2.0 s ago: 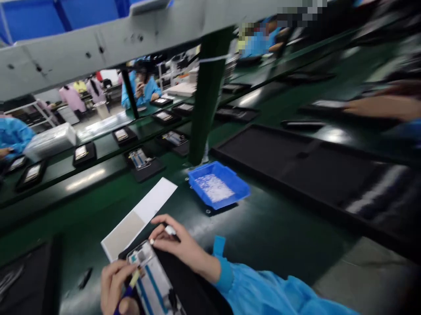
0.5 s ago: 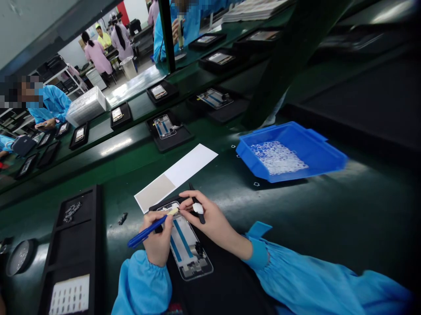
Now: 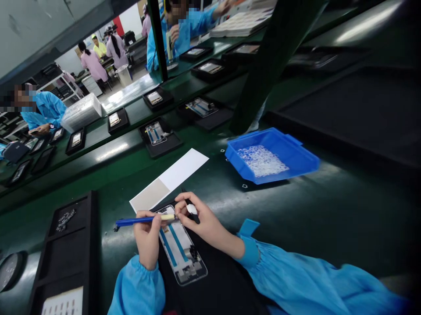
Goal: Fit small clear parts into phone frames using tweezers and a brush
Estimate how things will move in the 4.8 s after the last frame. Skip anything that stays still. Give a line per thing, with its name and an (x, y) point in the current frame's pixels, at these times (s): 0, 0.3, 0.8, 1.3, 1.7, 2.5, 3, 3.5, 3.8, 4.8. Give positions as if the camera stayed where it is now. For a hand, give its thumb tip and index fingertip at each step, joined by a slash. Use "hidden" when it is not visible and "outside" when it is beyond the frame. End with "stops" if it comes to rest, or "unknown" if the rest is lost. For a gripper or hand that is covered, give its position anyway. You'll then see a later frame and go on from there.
blue brush with pale yellow tip: (145, 220) (136, 223) (131, 219) (137, 217) (144, 218) (154, 224) (163, 227) (150, 227) (176, 237) (169, 198)
black tweezers with white pad: (191, 208) (250, 160) (199, 190) (176, 202) (178, 211) (184, 212) (184, 213) (185, 209) (203, 187) (178, 169)
left hand: (158, 215)/(153, 219) (155, 214)/(149, 217) (143, 213)/(144, 212) (148, 212)/(147, 212) (156, 216)/(155, 216) (166, 219)/(164, 218) (170, 221)/(170, 221) (150, 224)/(156, 221) (160, 231)/(168, 223) (160, 200)/(165, 188)
right hand: (177, 214)/(176, 203) (236, 158)/(233, 149) (192, 193)/(183, 189) (179, 212)/(163, 203) (183, 219)/(167, 210) (185, 222)/(178, 217) (187, 222)/(178, 218) (185, 212)/(176, 212) (195, 182)/(184, 182) (168, 171)/(172, 174)

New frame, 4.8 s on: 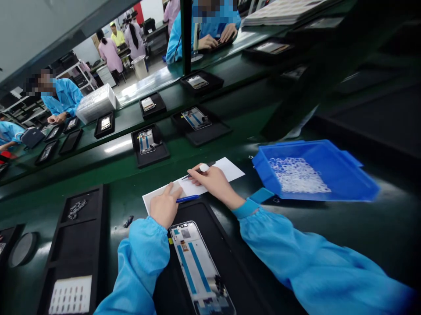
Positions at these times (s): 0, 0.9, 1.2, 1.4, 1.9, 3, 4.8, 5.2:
blue brush with pale yellow tip: (185, 199) (186, 198) (181, 197) (171, 200) (179, 209) (184, 212) (80, 226) (56, 187)
black tweezers with white pad: (199, 170) (191, 173) (210, 170) (218, 202) (213, 218) (211, 219) (238, 211) (222, 208)
black tray with phone frame: (205, 267) (205, 267) (205, 267) (205, 267) (205, 267) (205, 267) (106, 190) (82, 167)
left hand: (175, 201)/(181, 189) (175, 201)/(181, 189) (172, 200)/(179, 188) (173, 202)/(176, 201) (184, 217)/(182, 223) (183, 222)/(184, 224) (91, 211)/(88, 209) (77, 177)/(74, 179)
right hand: (188, 171)/(191, 175) (182, 173)/(187, 177) (194, 165)/(199, 173) (202, 196)/(209, 203) (197, 215)/(204, 225) (197, 215)/(204, 226) (217, 202)/(218, 201) (206, 204)/(204, 204)

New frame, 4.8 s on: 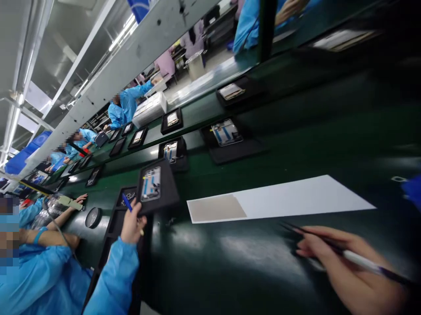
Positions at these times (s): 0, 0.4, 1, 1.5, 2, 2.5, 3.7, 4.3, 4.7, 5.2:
blue brush with pale yellow tip: (132, 211) (116, 177) (153, 158) (189, 308) (172, 218) (171, 214) (158, 214) (202, 260) (235, 289) (187, 267)
black tweezers with white pad: (349, 255) (312, 241) (317, 237) (415, 257) (332, 248) (298, 233) (266, 245) (267, 249) (270, 256) (267, 261)
black tray with phone frame: (156, 186) (137, 163) (137, 170) stops
black tray with phone frame: (172, 155) (172, 155) (174, 153) (255, 282) (266, 294) (267, 293) outside stops
left hand: (140, 201)/(137, 199) (131, 171)/(128, 173) (163, 163)/(161, 165) outside/(202, 307) (173, 220)/(171, 214) (169, 218)/(169, 215) (164, 215)/(164, 214) (209, 239)/(210, 240) (226, 251)/(233, 251) (187, 262)/(215, 266)
right hand: (302, 231)/(305, 230) (280, 228)/(276, 227) (284, 222)/(278, 221) (363, 222)/(335, 210) (303, 230)/(288, 219) (280, 223)/(266, 211) (256, 244)/(239, 228) (238, 250)/(235, 231) (239, 251)/(237, 237) (238, 254)/(233, 240)

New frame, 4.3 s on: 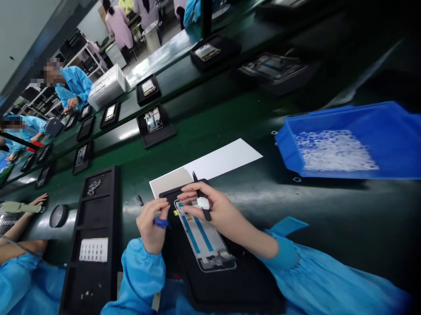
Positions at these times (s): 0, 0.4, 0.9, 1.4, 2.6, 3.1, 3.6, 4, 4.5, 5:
blue brush with pale yellow tip: (160, 223) (183, 236) (146, 233) (148, 220) (147, 226) (160, 201) (170, 197) (172, 197) (180, 198) (183, 202)
black tweezers with white pad: (202, 199) (204, 204) (202, 208) (200, 210) (331, 163) (215, 192) (209, 197) stops
left hand: (165, 204)/(166, 205) (178, 210)/(182, 208) (143, 230)/(169, 225) (143, 210)/(165, 221) (155, 209)/(164, 219) (173, 199)/(167, 196) (182, 198)/(179, 194) (184, 198)/(182, 195) (189, 199)/(190, 196) (192, 202)/(194, 198)
right hand: (184, 206)/(182, 193) (185, 207)/(184, 196) (185, 209)/(181, 199) (183, 212)/(177, 202) (292, 158)/(299, 143) (220, 193)/(198, 187) (212, 198)/(192, 192) stops

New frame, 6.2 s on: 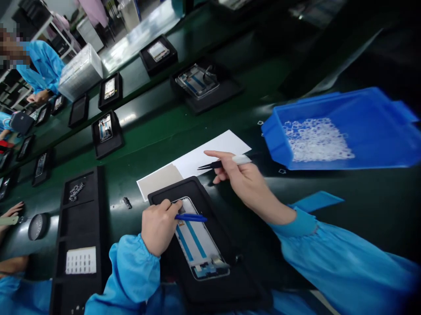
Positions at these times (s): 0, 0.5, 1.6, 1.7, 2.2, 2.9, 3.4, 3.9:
blue brush with pale yellow tip: (189, 218) (182, 184) (175, 189) (175, 189) (176, 189) (182, 193) (171, 198) (167, 285)
black tweezers with white pad: (227, 163) (191, 152) (204, 188) (203, 189) (203, 188) (206, 190) (211, 190) (234, 198)
left hand: (172, 211)/(179, 201) (180, 186)/(176, 172) (176, 194)/(176, 198) (176, 195)/(175, 199) (175, 195)/(175, 200) (178, 197)/(176, 196) (168, 202)/(168, 196) (172, 270)/(155, 237)
right hand: (220, 155)/(204, 154) (178, 156)/(184, 158) (188, 190)/(194, 194) (187, 190)/(194, 195) (186, 190)/(194, 196) (189, 192)/(197, 197) (193, 191)/(201, 197) (215, 188)/(209, 189)

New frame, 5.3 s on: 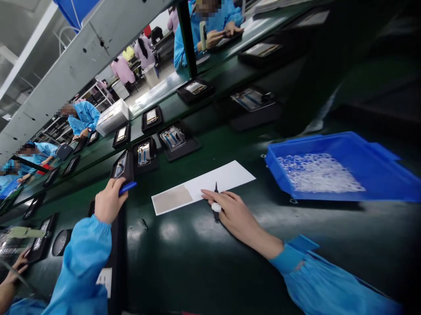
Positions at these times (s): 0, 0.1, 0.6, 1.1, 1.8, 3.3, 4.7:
blue brush with pale yellow tip: (127, 188) (134, 226) outside (143, 227) (161, 267) (160, 256) (155, 256)
black tweezers with white pad: (216, 204) (215, 204) (234, 201) (217, 210) (206, 231) (207, 233) (240, 209)
black tray with phone frame: (122, 169) (132, 180) (209, 270) stops
left hand: (124, 190)/(124, 181) (132, 217)/(133, 206) outside (146, 229)/(143, 227) (163, 241)/(167, 242) (168, 242)/(177, 255) (170, 244)/(167, 245)
right hand: (222, 207)/(199, 192) (221, 206)/(199, 192) (219, 198)/(215, 187) (207, 212)/(199, 199) (190, 235)/(184, 219) (191, 238)/(187, 223) (225, 206)/(226, 196)

